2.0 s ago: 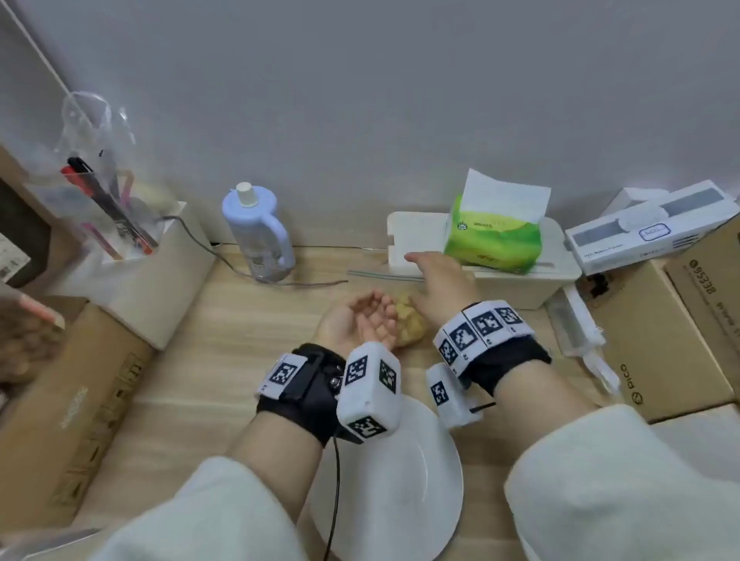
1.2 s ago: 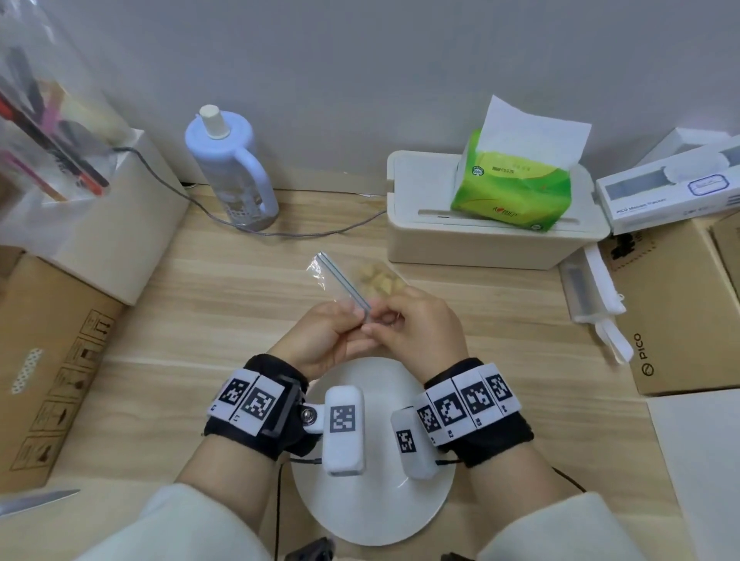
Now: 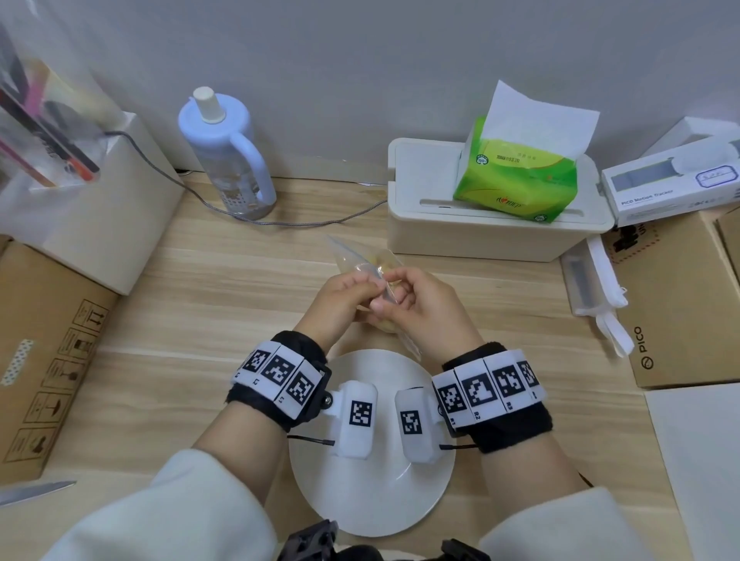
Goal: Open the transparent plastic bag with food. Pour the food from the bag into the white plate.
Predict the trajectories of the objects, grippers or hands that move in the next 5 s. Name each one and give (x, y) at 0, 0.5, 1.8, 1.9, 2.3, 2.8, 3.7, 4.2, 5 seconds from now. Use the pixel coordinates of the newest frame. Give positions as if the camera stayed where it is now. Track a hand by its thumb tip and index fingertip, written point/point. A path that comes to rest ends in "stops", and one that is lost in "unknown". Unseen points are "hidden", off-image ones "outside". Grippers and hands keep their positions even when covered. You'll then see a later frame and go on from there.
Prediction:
transparent zip plastic bag: (372, 273) (377, 278) (395, 288) (399, 276) (410, 307) (541, 340) (481, 478) (469, 477) (484, 472)
yellow diced food pieces: (379, 271) (388, 290) (391, 296) (391, 288) (374, 331) (525, 381) (519, 482) (483, 481) (473, 472)
left hand: (386, 284)/(385, 295) (395, 273)/(388, 310) (338, 280)/(336, 301) (348, 271)/(345, 292) (415, 252)/(406, 271) (486, 270)/(521, 263) (403, 416)/(402, 431) (378, 398)/(372, 416) (399, 401)/(394, 418)
right hand: (374, 300)/(376, 277) (393, 284)/(390, 300) (469, 259)/(461, 244) (464, 262)/(455, 250) (526, 287)/(499, 270) (570, 347)/(482, 336) (517, 506)/(556, 436) (514, 507)/(560, 431) (530, 469)/(577, 437)

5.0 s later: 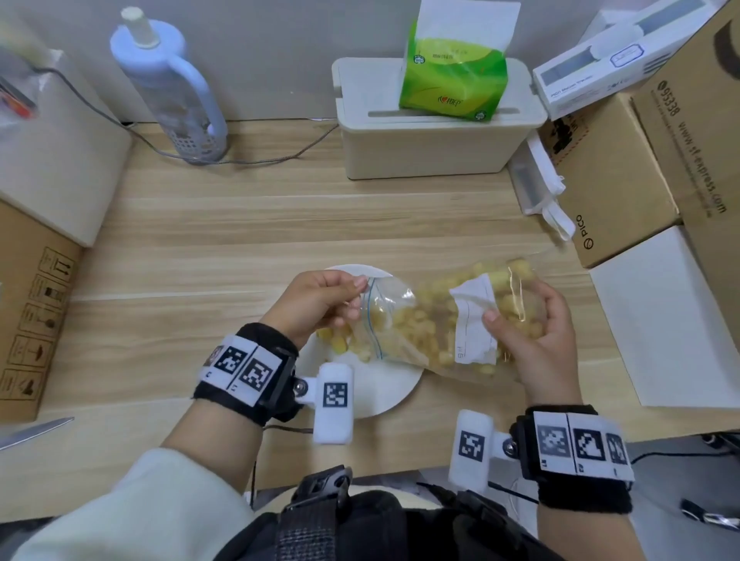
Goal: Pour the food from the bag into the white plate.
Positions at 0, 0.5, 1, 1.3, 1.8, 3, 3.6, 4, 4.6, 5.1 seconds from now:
transparent zip plastic bag: (449, 320) (444, 313) (436, 317) (450, 312) (452, 314) (443, 317) (418, 296) (409, 287) (395, 258) (415, 242)
yellow diced food pieces: (439, 323) (428, 319) (409, 324) (408, 321) (402, 325) (391, 327) (373, 325) (362, 324) (355, 336) (353, 340)
left hand: (369, 278)/(365, 291) (347, 278)/(348, 289) (346, 286)/(345, 297) (355, 284)/(352, 294) (353, 288)/(344, 304) (350, 302)/(347, 309) (322, 297)/(329, 303) (320, 297)/(327, 303) (314, 297)/(323, 310) (299, 274)/(307, 280)
right hand: (486, 310)/(522, 276) (485, 307)/(517, 273) (477, 307)/(506, 275) (490, 303)/(521, 271) (487, 297)/(521, 271) (477, 290)/(513, 262) (447, 350)/(474, 234) (430, 314)/(447, 236) (478, 275)/(469, 261) (517, 257)/(508, 243)

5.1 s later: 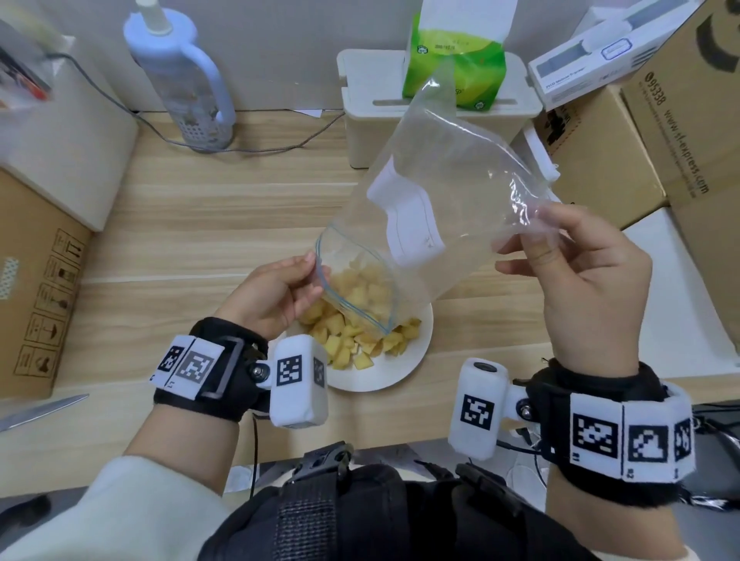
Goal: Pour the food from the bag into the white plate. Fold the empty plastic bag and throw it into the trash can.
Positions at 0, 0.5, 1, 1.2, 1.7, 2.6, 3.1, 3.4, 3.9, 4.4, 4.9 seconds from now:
transparent zip plastic bag: (425, 214) (385, 173) (398, 189) (399, 180) (382, 148) (356, 173) (403, 176) (408, 173) (355, 128) (321, 135) (316, 103)
left hand: (311, 252)/(319, 257) (309, 124)/(311, 121) (367, 191)/(367, 159) (325, 163)/(318, 184) (303, 203)/(279, 197) (253, 114)/(280, 131) (297, 167)/(298, 137) (291, 212)/(284, 171) (372, 173)/(359, 101) (276, 111)/(290, 110) (354, 153)/(354, 120)
right hand: (524, 218)/(516, 204) (555, 224)/(564, 163) (415, 179)/(420, 174) (432, 161)/(442, 165) (467, 146)/(488, 111) (459, 139)/(450, 147) (523, 113)/(519, 126) (535, 121)/(534, 130) (366, 109)/(378, 90) (409, 158)/(409, 152) (327, 187)/(307, 147)

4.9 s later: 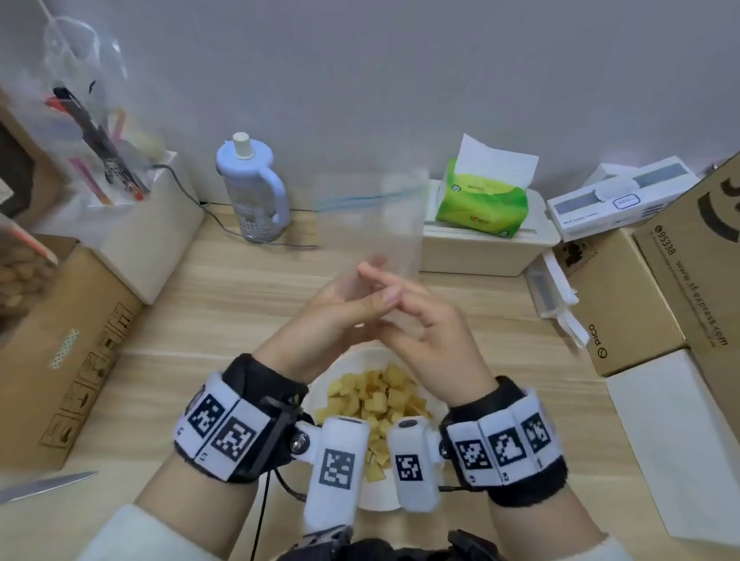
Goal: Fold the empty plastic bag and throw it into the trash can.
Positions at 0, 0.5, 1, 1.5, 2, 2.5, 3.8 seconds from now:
transparent zip plastic bag: (370, 249) (385, 277) (400, 325) (432, 280) (348, 357) (245, 430) outside
left hand: (398, 296)/(399, 260) (339, 285)/(342, 279) (311, 296)/(330, 308) (371, 322)/(345, 257) (352, 379)/(340, 365) (220, 455)/(226, 432) outside
right hand: (369, 317)/(358, 282) (454, 269)/(459, 273) (462, 320)/(482, 326) (433, 305)/(416, 274) (354, 357)/(349, 359) (292, 417)/(275, 413) (397, 485)/(385, 477)

